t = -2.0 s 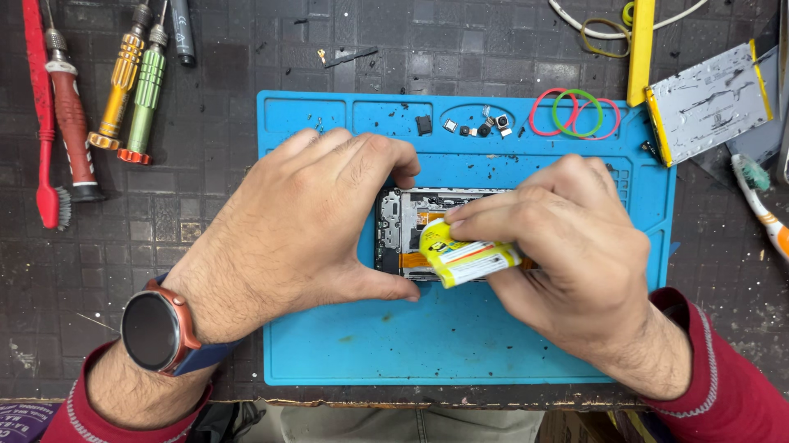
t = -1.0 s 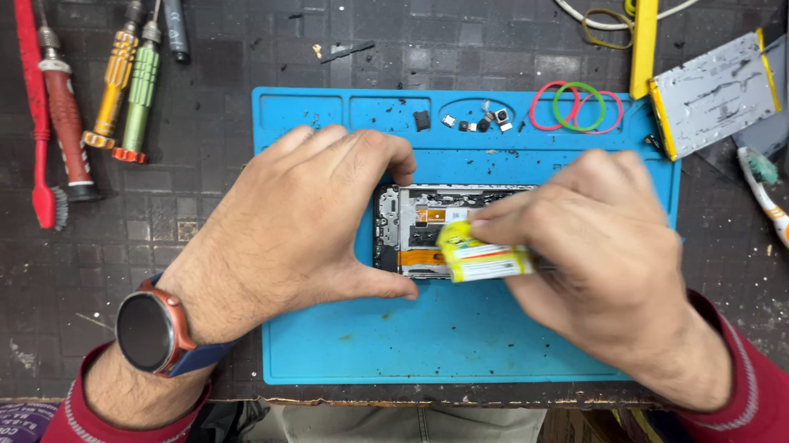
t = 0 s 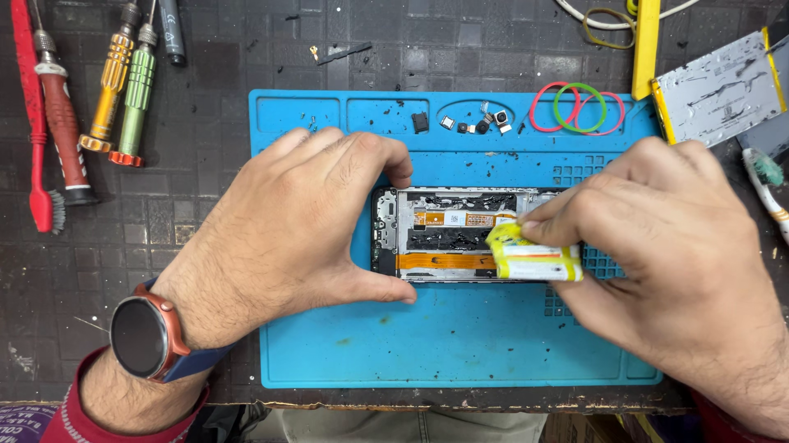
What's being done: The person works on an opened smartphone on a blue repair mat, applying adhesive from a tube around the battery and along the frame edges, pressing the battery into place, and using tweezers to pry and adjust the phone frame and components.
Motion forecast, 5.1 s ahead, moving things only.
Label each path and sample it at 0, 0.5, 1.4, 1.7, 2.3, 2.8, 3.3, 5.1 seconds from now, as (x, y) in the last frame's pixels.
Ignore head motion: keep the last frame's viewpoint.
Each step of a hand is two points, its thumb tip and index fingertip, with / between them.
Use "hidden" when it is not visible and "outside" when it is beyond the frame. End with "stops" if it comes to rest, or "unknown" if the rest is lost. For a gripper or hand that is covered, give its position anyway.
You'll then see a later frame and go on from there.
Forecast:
yellow and white glue tube: (533, 256) (612, 189) (560, 214) (520, 229) (497, 245) (684, 28) outside outside
blue glue cap: hidden (319, 195) (392, 220) (414, 234) (422, 251) (575, 74) outside outside
white phone battery with yellow edges: (718, 92) (718, 92) (718, 92) (718, 92) (718, 92) (718, 92) (718, 92) outside
left hand: (404, 300)/(392, 174) (389, 235)/(348, 127) (392, 236)/(376, 208) (415, 251)/(398, 223) (416, 262)/(411, 238) (465, 326)/(437, 180) outside/(488, 425) (470, 433)/(504, 370)
right hand: (559, 263)/(554, 240) (590, 190)/(626, 180) (545, 219)/(586, 213) (517, 237)/(550, 226) (490, 254)/(523, 254) (686, 59)/(688, 38) (695, 158)/(693, 58) (751, 130)/(744, 105)

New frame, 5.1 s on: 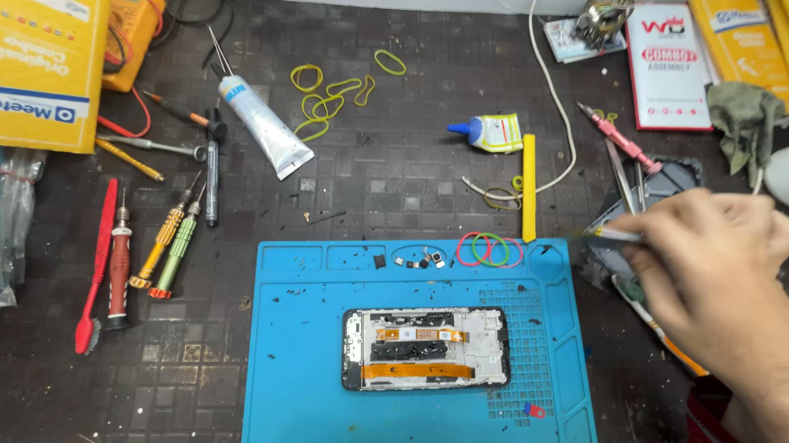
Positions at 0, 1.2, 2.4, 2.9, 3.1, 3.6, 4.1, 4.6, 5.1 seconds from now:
white phone battery with yellow edges: (614, 234) (453, 340) (414, 347) stops
left hand: outside (387, 353)/(383, 336) (382, 391)/(383, 296) (383, 400)/(387, 308) (386, 402)/(387, 309) (387, 395)/(387, 304) (394, 378)/(388, 303) stops
right hand: (629, 255)/(618, 239) (500, 328)/(521, 313) (450, 367)/(463, 365) (449, 373)/(458, 366) (453, 383)/(452, 363) (446, 398)/(446, 362) (471, 360)/(469, 342) (461, 370)/(463, 350) (463, 369)/(467, 349)

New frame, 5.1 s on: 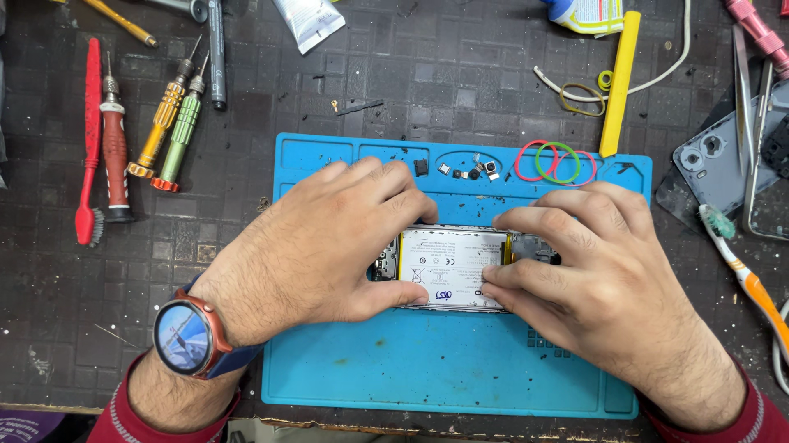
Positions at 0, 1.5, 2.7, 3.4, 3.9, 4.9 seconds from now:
white phone battery with yellow edges: (452, 267) (473, 277) stops
left hand: (421, 299)/(418, 218) (431, 326)/(457, 233) (471, 285)/(443, 270) (426, 191)/(404, 177) (366, 110)/(330, 112) (374, 128)/(349, 136)
right hand: (494, 294)/(502, 275) (542, 216)/(545, 216) (644, 179)/(650, 157) (681, 179)/(678, 115) (734, 148)/(772, 102) (696, 155)/(695, 136)

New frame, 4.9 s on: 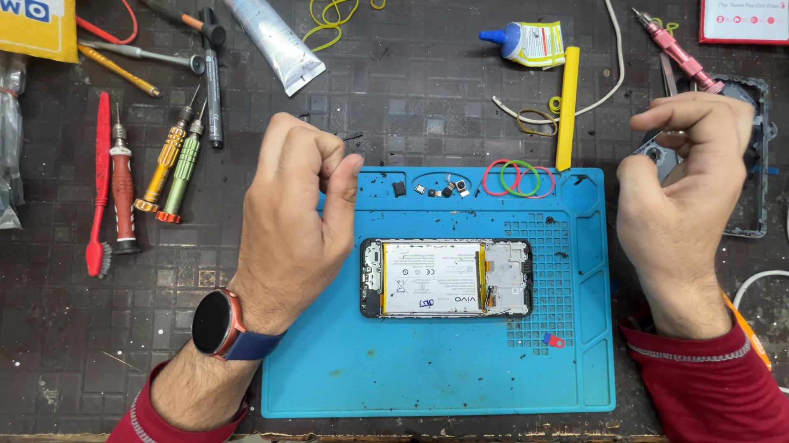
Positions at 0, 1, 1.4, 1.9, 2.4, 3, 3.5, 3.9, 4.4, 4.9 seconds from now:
yellow and white glue tube: (536, 44) (525, 46) (566, 120) (555, 213) (594, 210) (568, 228) (573, 223) (579, 216) (595, 211) (643, 202)
blue glue cap: (492, 36) (492, 37) (548, 101) (548, 205) (584, 192) (535, 212) (539, 203) (546, 196) (562, 186) (649, 166)
left hand: (357, 156)/(335, 164) (446, 269)/(430, 252) (445, 264)/(426, 249) (441, 261)/(423, 237) (413, 231)/(391, 223) (435, 252)/(422, 230) (432, 249)/(404, 238) (427, 243)/(404, 237) (440, 255)/(429, 234) (419, 237)/(408, 223)
right hand: (649, 164)/(645, 147) (518, 61)/(514, 33) (548, 112)/(538, 101) (542, 205)/(526, 184) (566, 193)/(607, 174) (527, 216)/(547, 194) (535, 208)/(563, 185) (543, 199)/(570, 178) (559, 189)/(588, 170) (607, 169)/(637, 166)

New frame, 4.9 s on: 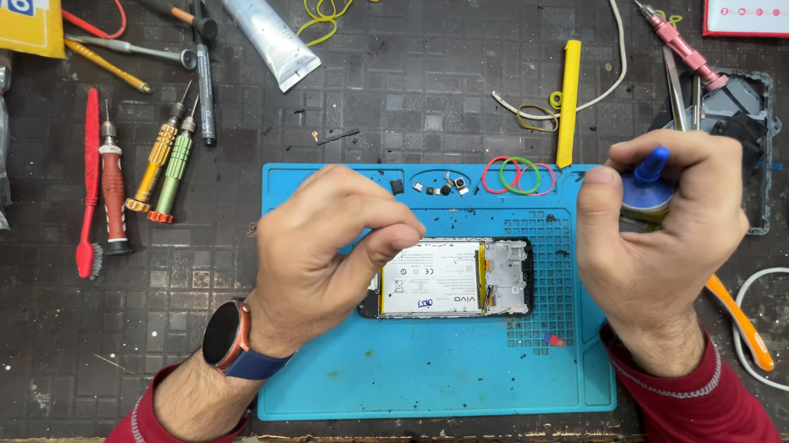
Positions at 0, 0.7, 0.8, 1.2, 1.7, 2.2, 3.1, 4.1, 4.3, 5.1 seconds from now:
yellow and white glue tube: (646, 201) (596, 239) (547, 290) (528, 314) (515, 318) (548, 283) (611, 217) (490, 252) (487, 249) (569, 217)
blue glue cap: (653, 164) (600, 218) (538, 281) (514, 305) (497, 311) (487, 336) (660, 151) (437, 246) (440, 245) (402, 237)
left hand: (417, 237)/(406, 222) (454, 305)/(428, 277) (454, 315)/(427, 287) (453, 332)/(418, 298) (449, 333)/(424, 298) (448, 341)/(429, 304) (458, 313)/(435, 286) (439, 253)/(417, 243) (443, 250)/(415, 249) (432, 237)/(410, 239)
right hand: (609, 166)/(639, 163) (537, 223)/(551, 215) (488, 278)/(493, 262) (465, 307)/(468, 288) (462, 318)/(463, 298) (451, 327)/(461, 307) (634, 205)/(652, 132) (495, 262)/(498, 240) (499, 255)/(503, 239) (567, 234)/(562, 217)

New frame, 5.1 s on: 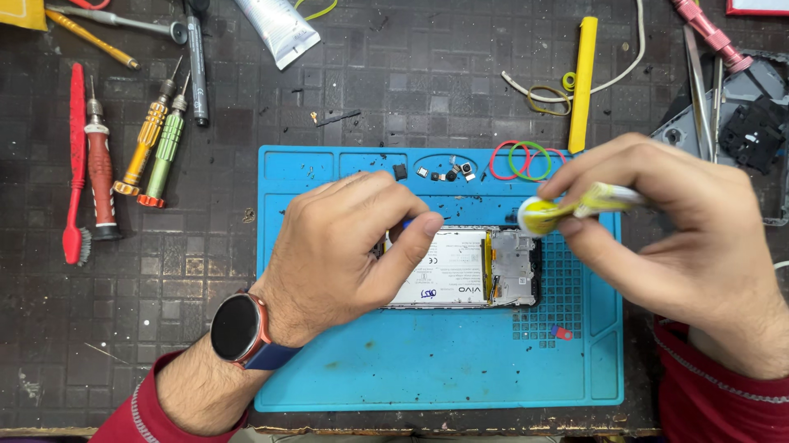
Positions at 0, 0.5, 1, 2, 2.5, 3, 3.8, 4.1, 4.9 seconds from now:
yellow and white glue tube: (579, 206) (549, 219) (548, 227) (566, 229) (554, 228) (562, 224) (556, 227) (554, 227) (562, 223)
blue glue cap: (404, 225) (419, 231) (425, 231) (432, 231) stops
left hand: (436, 225)/(413, 227) (447, 233)/(416, 239) (448, 234)/(420, 237) (452, 234)/(418, 237) (452, 235)/(421, 235) (452, 234)/(421, 237) stops
right hand: (577, 224)/(572, 206) (544, 241)/(542, 216) (539, 249)/(543, 222) (549, 242)/(568, 230) (540, 241)/(562, 224) (542, 237)/(566, 224) (537, 242)/(556, 225) (535, 240)/(566, 225) (539, 237)/(561, 222)

